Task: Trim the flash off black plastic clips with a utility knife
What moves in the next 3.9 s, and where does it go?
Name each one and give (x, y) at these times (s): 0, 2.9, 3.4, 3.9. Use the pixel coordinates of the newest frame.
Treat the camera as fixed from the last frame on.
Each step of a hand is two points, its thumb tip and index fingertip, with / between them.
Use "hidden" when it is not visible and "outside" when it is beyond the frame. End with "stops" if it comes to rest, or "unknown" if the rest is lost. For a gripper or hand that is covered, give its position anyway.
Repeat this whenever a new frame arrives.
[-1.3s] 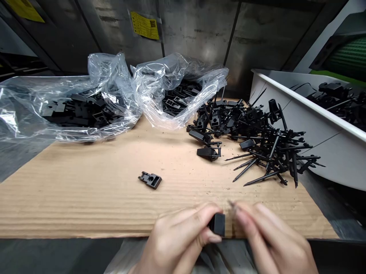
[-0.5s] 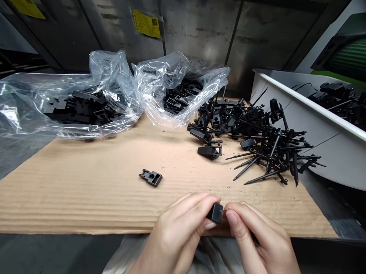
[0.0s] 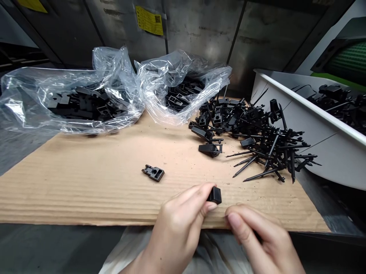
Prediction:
black plastic clip: (215, 196) (201, 212) hidden hidden
black plastic clip: (153, 173) (153, 173) (154, 178) (219, 214)
left hand: (206, 202)/(218, 192) (182, 201)/(201, 193) (149, 169)/(158, 168) (217, 218)/(227, 209)

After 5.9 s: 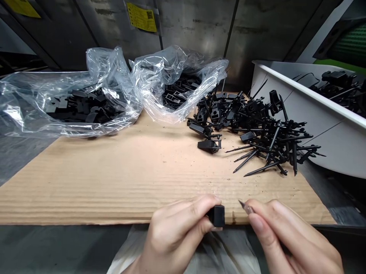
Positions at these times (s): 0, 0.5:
utility knife: (246, 207) (237, 202)
right hand: (253, 217)/(245, 207) (241, 219)/(232, 211)

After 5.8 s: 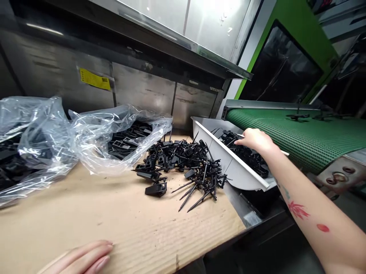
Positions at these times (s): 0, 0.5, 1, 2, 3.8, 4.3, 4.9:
utility knife: (281, 152) (259, 189) outside (226, 183) hidden (166, 241) (164, 252)
flat black plastic clip: hidden (236, 188) (136, 222) (156, 239) (150, 247) stops
black plastic clip: hidden hidden (132, 257) (82, 254) stops
black plastic sprue runner: hidden (231, 172) (157, 236) (215, 165) (209, 188) stops
right hand: (240, 138)/(243, 134) (236, 167)/(241, 183) (157, 267)/(138, 268) (224, 198)/(217, 184) unknown

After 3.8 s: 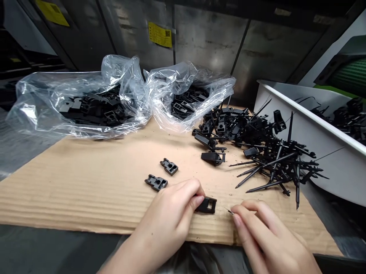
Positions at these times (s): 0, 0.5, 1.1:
utility knife: hidden (222, 207) (222, 217)

